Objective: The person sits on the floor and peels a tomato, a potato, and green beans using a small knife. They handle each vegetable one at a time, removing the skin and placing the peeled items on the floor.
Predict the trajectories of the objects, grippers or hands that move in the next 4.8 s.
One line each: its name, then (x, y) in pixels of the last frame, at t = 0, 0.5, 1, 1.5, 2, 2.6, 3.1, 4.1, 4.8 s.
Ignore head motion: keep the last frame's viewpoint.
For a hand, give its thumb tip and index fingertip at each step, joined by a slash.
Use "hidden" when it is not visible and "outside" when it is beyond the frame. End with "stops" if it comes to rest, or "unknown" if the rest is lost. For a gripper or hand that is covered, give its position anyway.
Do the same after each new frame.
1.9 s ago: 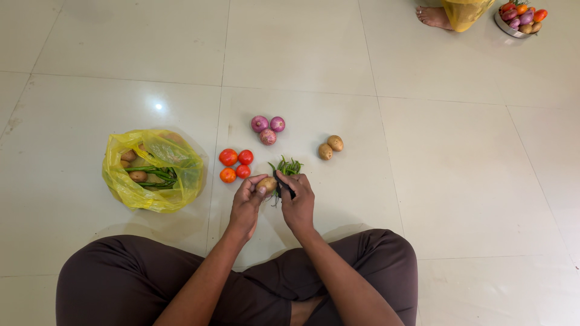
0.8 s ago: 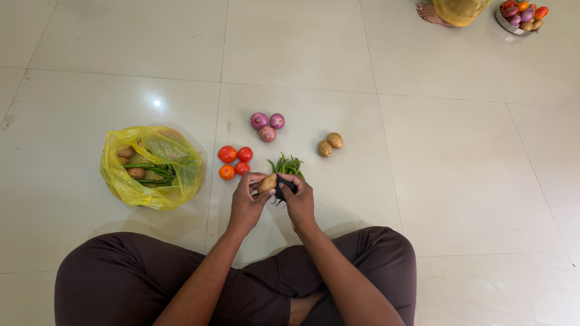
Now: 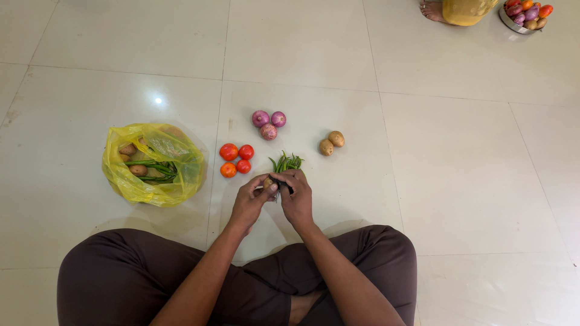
brown potato: (269, 184) (269, 185) (270, 183) (278, 187) (276, 187) (268, 180) (272, 181) (268, 175) (263, 173)
small black cloth: (283, 186) (280, 185) (281, 186) (291, 184) (284, 185) (278, 188) (283, 181) (272, 178) (272, 179)
left hand: (275, 186)/(274, 177) (276, 189)/(273, 182) (274, 187)/(275, 175) (275, 191)/(276, 179) (275, 194)/(274, 177) (272, 189)/(270, 173) (273, 193)/(272, 170) (270, 185)/(265, 169) (265, 183)/(262, 166)

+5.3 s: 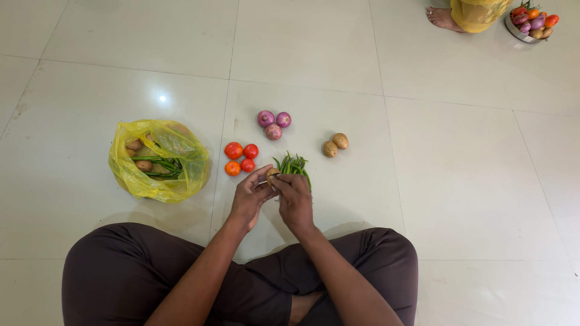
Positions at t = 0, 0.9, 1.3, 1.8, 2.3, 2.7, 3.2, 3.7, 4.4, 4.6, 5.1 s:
brown potato: (272, 175) (278, 190) (290, 204) (407, 226) (398, 208) (391, 194) (382, 175) (268, 188) (272, 186) stops
small black cloth: hidden hidden (296, 201) (406, 221) (396, 202) (388, 188) (378, 169) (264, 177) (291, 181) (285, 181) (282, 177)
left hand: (274, 186)/(272, 166) (281, 201)/(279, 176) (290, 221)/(275, 199) (280, 251)/(263, 251) (294, 244)/(285, 249) (273, 313)/(259, 322) (267, 246)/(253, 251) (263, 187)/(266, 180) (265, 190)/(268, 177) (269, 190)/(269, 173) (280, 198)/(275, 172)
right hand: (284, 188)/(273, 175) (287, 194)/(277, 181) (285, 209)/(286, 193) (396, 232)/(400, 220) (385, 240)/(390, 227) (383, 233)/(388, 223) (372, 180)/(375, 170) (269, 199)/(263, 175) (295, 186)/(291, 174) (291, 190)/(284, 172) (293, 184)/(279, 171)

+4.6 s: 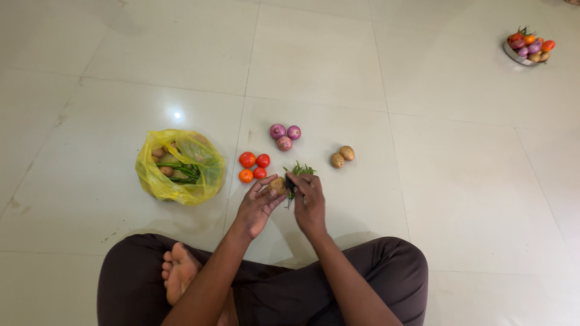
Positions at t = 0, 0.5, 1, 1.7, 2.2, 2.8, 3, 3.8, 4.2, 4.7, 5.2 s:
small black cloth: (291, 182) (288, 179) (289, 186) (288, 184) (288, 184) (288, 183) (281, 184) (280, 184) (279, 185) hidden hidden
left hand: (275, 191)/(276, 176) (285, 199)/(281, 176) (286, 202)/(283, 180) (280, 195)/(274, 174) (280, 196)/(278, 177) (279, 194)/(279, 180) (279, 194)/(278, 178) (281, 193)/(282, 183) (272, 187)/(272, 176) (278, 198)/(276, 178) (282, 203)/(281, 178)
right hand: (296, 191)/(290, 173) (298, 186)/(285, 172) (298, 192)/(286, 179) (289, 194)/(281, 181) (294, 189)/(288, 176) (292, 188)/(286, 176) (289, 193)/(282, 180) (295, 194)/(282, 181) (285, 197)/(275, 186) (284, 202)/(273, 190) (296, 192)/(283, 179)

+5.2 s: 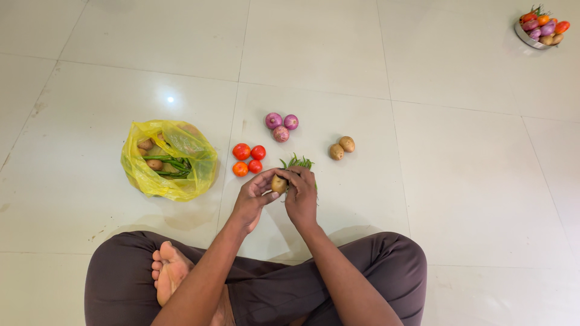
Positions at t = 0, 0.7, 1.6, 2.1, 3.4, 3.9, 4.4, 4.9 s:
brown potato: (278, 184) (271, 178) (271, 177) (273, 181) (263, 175) (269, 170) (267, 175) (267, 190)
small black cloth: hidden (281, 178) (275, 177) (282, 180) (272, 179) (276, 172) (274, 175) (369, 156)
left hand: (279, 196)/(278, 170) (272, 187)/(264, 170) (270, 185)/(267, 171) (278, 194)/(276, 170) (265, 179)/(261, 166) (269, 175)/(267, 160) (258, 177)/(263, 162) (268, 191)/(271, 183)
right hand: (294, 185)/(280, 171) (288, 186)/(279, 170) (283, 190)/(273, 178) (289, 184)/(278, 170) (285, 192)/(273, 178) (286, 184)/(276, 172) (283, 185)/(274, 172) (373, 164)/(379, 146)

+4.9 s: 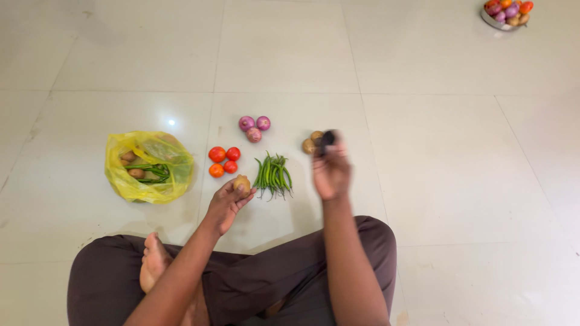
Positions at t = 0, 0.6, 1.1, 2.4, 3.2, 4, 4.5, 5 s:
brown potato: (241, 185) (301, 124) (304, 128) stops
small black cloth: (324, 142) (369, 129) (364, 132) (264, 183) (259, 182) (255, 183) (241, 198) (254, 191)
pair of green chilies: hidden hidden hidden hidden hidden (221, 191) (229, 184) (241, 186)
left hand: (241, 186)/(246, 179) (302, 131)/(304, 119) (294, 128)/(295, 123) (159, 171)/(158, 158) (156, 173)/(159, 166) (222, 191)/(219, 185) (224, 184)/(224, 181) (223, 184)/(234, 182)
right hand: (329, 150)/(333, 133) (371, 135)/(376, 123) (364, 138)/(368, 123) (265, 175)/(259, 177) (258, 174)/(253, 177) (256, 176)/(251, 178) (237, 188)/(233, 189) (250, 179)/(249, 184)

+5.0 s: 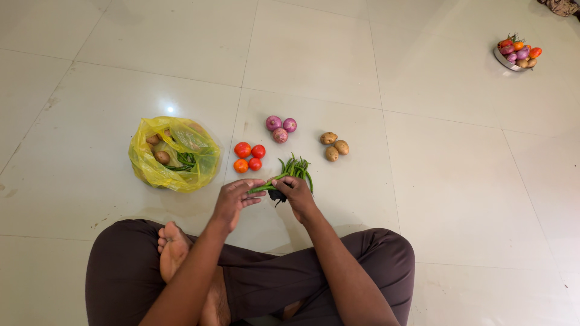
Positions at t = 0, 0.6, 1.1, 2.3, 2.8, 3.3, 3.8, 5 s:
small black cloth: (277, 194) (312, 163) (317, 104) (346, 161) (286, 183) (275, 189) (273, 188) (283, 182)
pair of green chilies: (266, 187) (252, 172) (254, 170) (256, 173) (261, 171) (263, 176) stops
left hand: (250, 183)/(259, 182) (251, 184)/(255, 181) (251, 179)/(258, 180) (262, 184)/(256, 184) (263, 185)/(262, 183) (269, 190)/(263, 186) (266, 190)/(267, 186) (271, 196)/(260, 191)
right hand: (274, 181)/(272, 186) (308, 157)/(306, 153) (319, 105)/(311, 104) (339, 160)/(339, 157) (284, 178)/(283, 174) (284, 183)/(277, 179) (270, 191)/(271, 176) (284, 179)/(282, 173)

